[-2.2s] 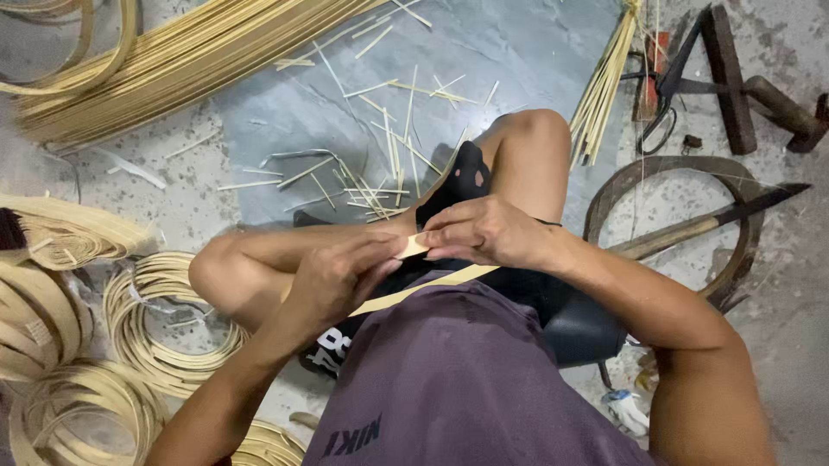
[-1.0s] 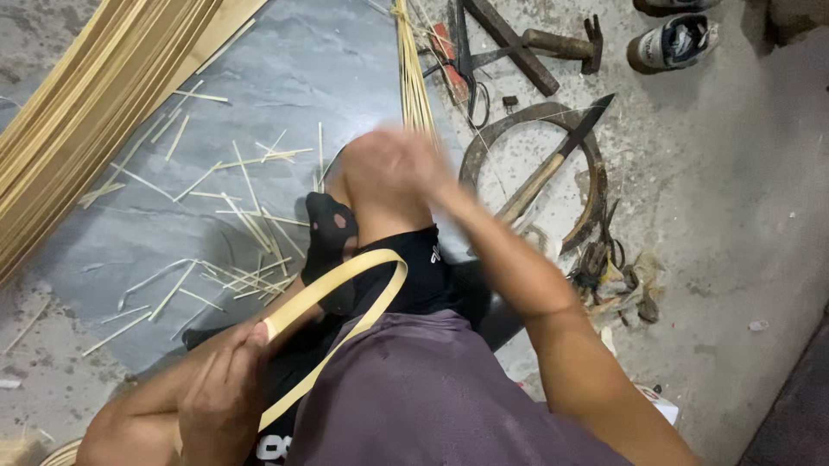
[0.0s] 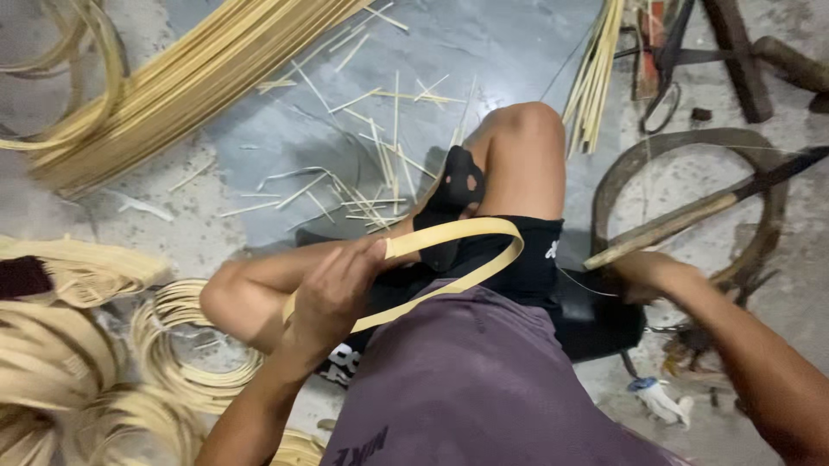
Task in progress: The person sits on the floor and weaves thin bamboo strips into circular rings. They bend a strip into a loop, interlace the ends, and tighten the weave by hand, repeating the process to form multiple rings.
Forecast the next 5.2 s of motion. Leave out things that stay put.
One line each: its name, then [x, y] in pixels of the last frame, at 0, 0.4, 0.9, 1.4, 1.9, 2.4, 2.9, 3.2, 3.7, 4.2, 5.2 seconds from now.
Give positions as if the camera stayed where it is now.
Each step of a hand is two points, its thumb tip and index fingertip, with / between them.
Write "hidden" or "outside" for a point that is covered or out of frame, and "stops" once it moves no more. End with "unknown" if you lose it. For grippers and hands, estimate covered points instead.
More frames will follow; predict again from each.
flat bamboo strip ring: [404, 274] [415, 273] [411, 279] [403, 282] [401, 292] [402, 293] [406, 286] [408, 274] [409, 283] [402, 284] [420, 285]
thin bamboo binding strip: [586, 285] [546, 314] [448, 386] [397, 236] [398, 209] [399, 217] [428, 343] [385, 223] [397, 331] [405, 281] [413, 247]
left hand: [369, 268]/[375, 245] [365, 281]/[379, 252] [370, 278]/[373, 254] [382, 292]/[395, 264] [381, 282]/[394, 260] [381, 283]/[395, 259] [386, 286]/[399, 258] [395, 278]/[392, 241] [408, 272]/[399, 244] [391, 264]/[407, 257] [401, 279]/[395, 245]
right hand: [625, 285]/[627, 279] [497, 268]/[484, 255] [407, 303]/[397, 302] [400, 243]/[403, 243] [424, 270]/[404, 254] [437, 290]/[417, 267] [421, 303]/[395, 298] [389, 225]/[398, 224] [385, 255]/[383, 244] [431, 294]/[408, 284] [371, 228]/[391, 225]

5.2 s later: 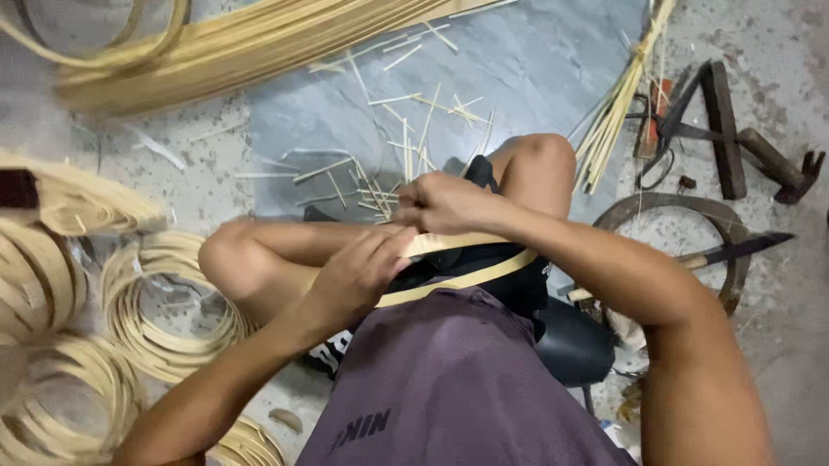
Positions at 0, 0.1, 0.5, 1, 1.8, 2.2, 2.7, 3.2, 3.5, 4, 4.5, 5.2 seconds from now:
flat bamboo strip ring: [425, 268] [409, 266] [423, 265] [404, 262] [407, 233] [337, 141] [319, 149] [345, 174] [344, 180] [355, 186] [316, 138] [365, 197]
thin bamboo binding strip: [421, 233] [412, 199] [420, 322] [405, 275] [339, 175] [341, 175] [346, 178] [375, 200] [376, 208] [362, 224] [373, 185] [410, 221]
left hand: [407, 260]/[409, 226] [402, 246]/[417, 215] [407, 249]/[395, 232] [397, 239]/[403, 245] [319, 152]/[333, 161] [328, 201]/[316, 185] [325, 201]/[330, 192] [340, 216]/[346, 214] [345, 226]/[355, 218] [376, 242]/[380, 246] [335, 179]/[346, 162] [301, 187]/[333, 182]
right hand: [386, 208]/[404, 210] [409, 209]/[413, 204] [408, 247]/[394, 243] [424, 268]/[407, 260] [368, 204]/[341, 189] [359, 193]/[353, 198] [362, 202]/[361, 176] [381, 221]/[367, 217] [379, 222]/[375, 229] [341, 190]/[346, 180] [399, 187]/[391, 178] [415, 188]/[407, 178]

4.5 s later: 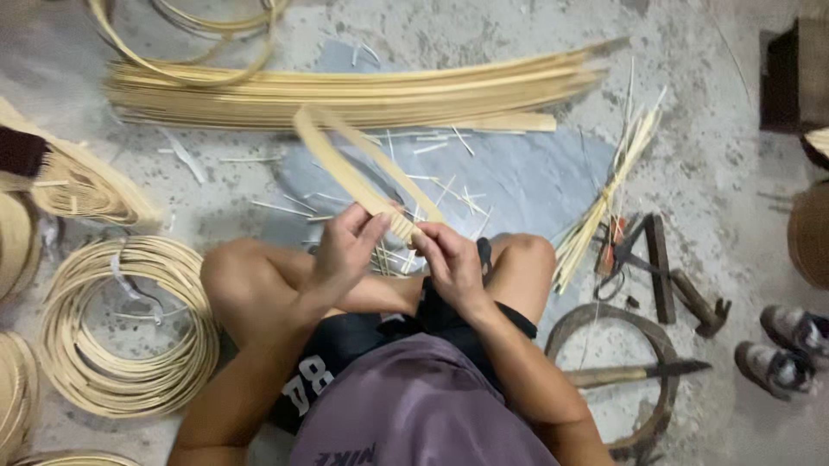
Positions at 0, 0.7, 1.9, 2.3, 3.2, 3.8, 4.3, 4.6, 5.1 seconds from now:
flat bamboo strip ring: [370, 179] [400, 236] [389, 199] [436, 201] [412, 120] [428, 97] [423, 87] [420, 114] hidden
thin bamboo binding strip: [404, 229] [432, 266] hidden hidden hidden hidden hidden hidden hidden
left hand: [382, 214]/[392, 204] [362, 210]/[380, 216] [344, 122]/[328, 70] [333, 163]/[338, 134] [300, 152]/[286, 123] [336, 175]/[308, 127] [333, 168]/[306, 120] [326, 164]/[310, 124] outside
right hand: [421, 238]/[415, 230] [437, 241]/[433, 232] [494, 183]/[501, 149] [473, 148]/[508, 112] [535, 130]/[555, 92] [536, 133]/[538, 109] [537, 131]/[533, 103] [517, 139]/[522, 110] [502, 190]/[491, 186]

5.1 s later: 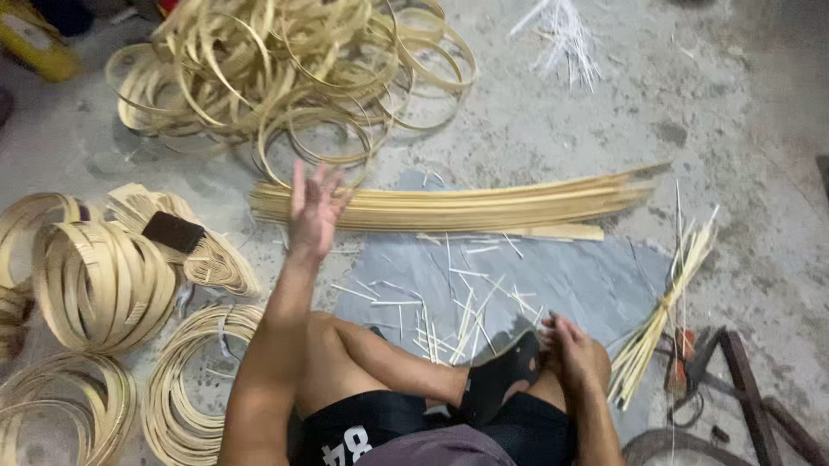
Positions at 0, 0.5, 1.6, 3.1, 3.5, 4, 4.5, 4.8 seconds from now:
long flat bamboo strip: hidden hidden hidden [405, 284] [417, 286] [440, 289] [437, 292] [430, 280]
small bunch of flat bamboo strips: hidden hidden hidden [431, 281] [442, 279] [467, 280] stops
left hand: [311, 182]/[301, 164] [429, 313]/[437, 308] [466, 362]/[476, 354] [412, 277]/[417, 280] [407, 278]/[414, 281] [379, 275]/[383, 274] [386, 281]/[389, 282] [385, 272]/[384, 272]
right hand: [561, 327]/[552, 324] [561, 316]/[554, 306] [640, 332]/[631, 313] [611, 357]/[602, 344] [607, 351]/[597, 338] [608, 343]/[611, 334] [623, 326]/[621, 323] [615, 322]/[611, 320]

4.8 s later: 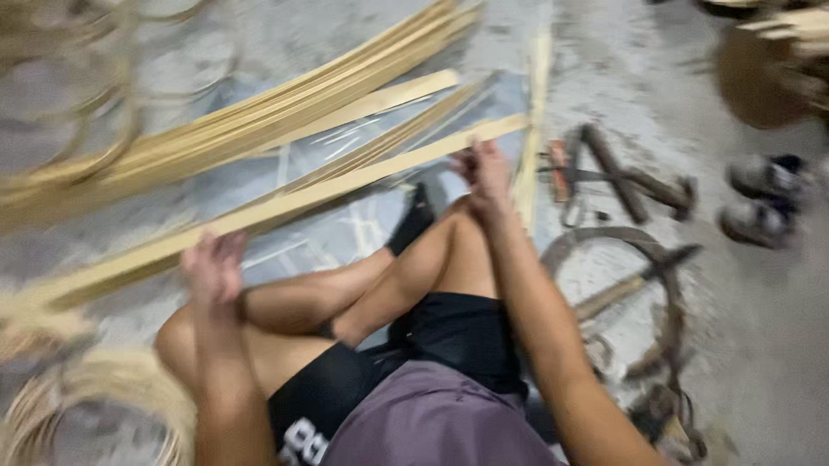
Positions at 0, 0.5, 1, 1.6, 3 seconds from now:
long flat bamboo strip: [272, 210] [263, 214] [269, 210] [246, 216] [258, 214]
left hand: [213, 232]/[212, 232] [201, 240]/[207, 229] [209, 234]/[214, 221] [204, 230]/[212, 221] [194, 239]/[190, 226]
right hand: [478, 142]/[474, 142] [474, 111]/[455, 113] [481, 114]/[467, 119] [484, 109]/[477, 112] [471, 118]/[459, 108]

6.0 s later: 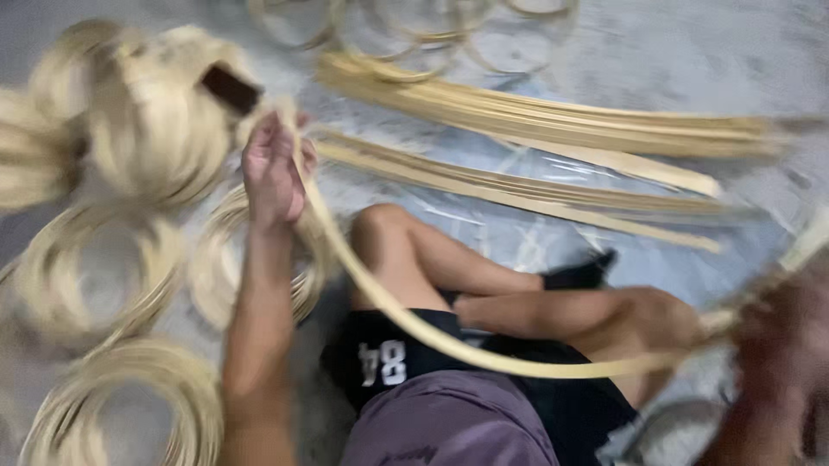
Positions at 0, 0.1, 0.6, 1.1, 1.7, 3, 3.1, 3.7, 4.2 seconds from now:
long flat bamboo strip: [466, 355] [492, 357] [557, 343] [527, 330] [515, 333] [560, 346] [558, 344] [554, 351] [590, 336]
left hand: [296, 143]/[292, 117] [412, 175]/[424, 156] [565, 304]/[574, 293] [557, 304]/[558, 297] [562, 311]/[559, 305] [545, 293]/[564, 281] [542, 284]/[548, 276] [536, 294]/[546, 280] [578, 302]/[601, 288]

